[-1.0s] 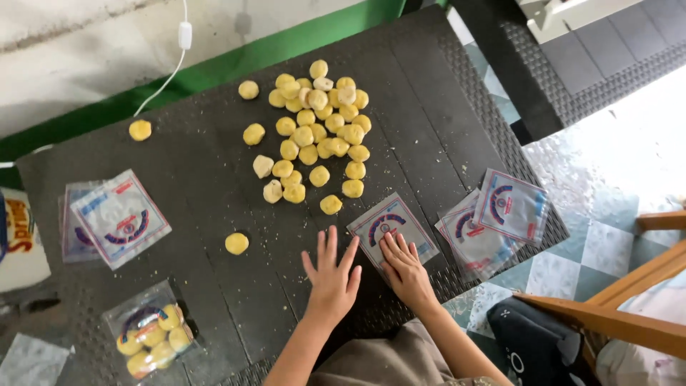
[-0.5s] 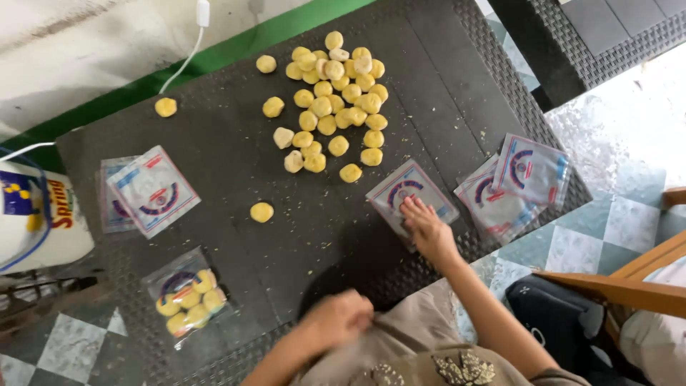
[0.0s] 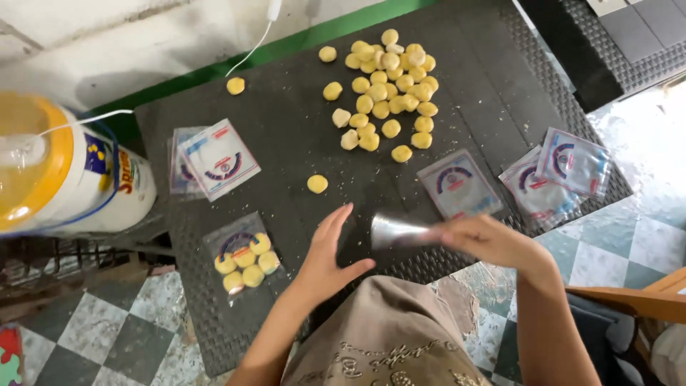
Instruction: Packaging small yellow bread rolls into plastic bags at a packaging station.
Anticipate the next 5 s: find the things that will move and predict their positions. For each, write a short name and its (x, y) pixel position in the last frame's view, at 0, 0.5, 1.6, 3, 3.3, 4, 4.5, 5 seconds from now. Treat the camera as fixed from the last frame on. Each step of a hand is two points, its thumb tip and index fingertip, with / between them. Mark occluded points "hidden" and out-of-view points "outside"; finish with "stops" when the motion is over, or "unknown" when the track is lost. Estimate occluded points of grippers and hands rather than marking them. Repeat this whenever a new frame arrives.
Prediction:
clear printed plastic bag: (405, 232) (403, 261) (377, 264) (373, 249) (385, 225) (357, 238) (308, 235) (320, 237)
small yellow bread roll: (369, 142) (369, 142) (370, 151) (372, 263) (362, 241) (330, 262) (299, 265) (311, 271)
small pale yellow bread roll: (349, 139) (349, 139) (349, 139) (349, 139) (349, 139) (349, 139) (350, 139) (367, 221)
left hand: (373, 260)/(359, 220) (386, 244)/(376, 264) (351, 265)/(364, 252) (409, 277)/(423, 255) (328, 250)/(326, 227) (342, 266)/(339, 259) (298, 264)/(292, 256) (312, 269)/(312, 258)
right hand: (440, 231)/(424, 229) (406, 249)/(411, 255) (368, 156)/(375, 146) (375, 250)/(371, 233) (388, 245)/(361, 226) (382, 261)/(378, 255) (347, 154)/(342, 135) (375, 222)/(363, 205)

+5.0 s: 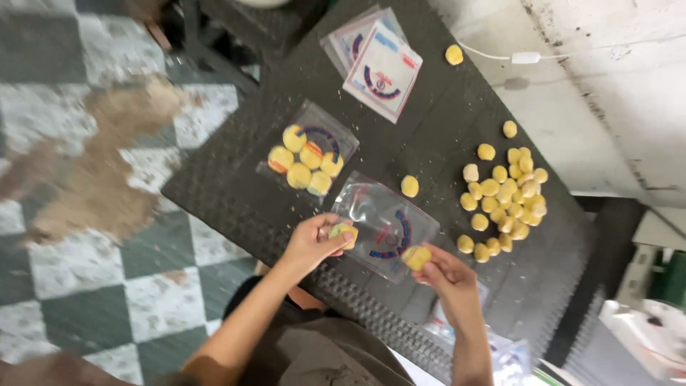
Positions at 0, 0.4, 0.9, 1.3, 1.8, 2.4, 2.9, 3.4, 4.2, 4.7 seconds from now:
clear printed plastic bag: (384, 225) (393, 220) (419, 233) (427, 244) (433, 282) (420, 254) (427, 235) (448, 249) (446, 275) (444, 281)
small yellow bread roll: (343, 235) (356, 231) (380, 238) (386, 245) (396, 285) (389, 270) (406, 256) (424, 262) (407, 284) (415, 292)
small pale yellow bread roll: (417, 257) (466, 259) (458, 264) (480, 268) (405, 272) (391, 246) (404, 232) (429, 240) (415, 264) (425, 271)
small yellow bread roll: (475, 190) (475, 190) (475, 190) (475, 190) (475, 190) (475, 190) (472, 194) (462, 249) (458, 269) (449, 269)
left hand: (352, 237)/(353, 227) (363, 236)/(365, 220) (382, 238)/(387, 229) (387, 242)/(390, 235) (405, 298)/(407, 270) (401, 252)/(394, 236) (414, 234)/(406, 220) (441, 247)/(433, 230) (422, 256)/(418, 253) (434, 273)/(438, 264)
right hand: (426, 268)/(428, 245) (467, 275)/(475, 262) (466, 277)/(473, 267) (484, 287)/(500, 280) (414, 279)/(420, 266) (510, 248)/(506, 239) (465, 191)/(470, 184) (459, 262)/(462, 239) (463, 277)/(471, 258) (450, 286)/(441, 267)

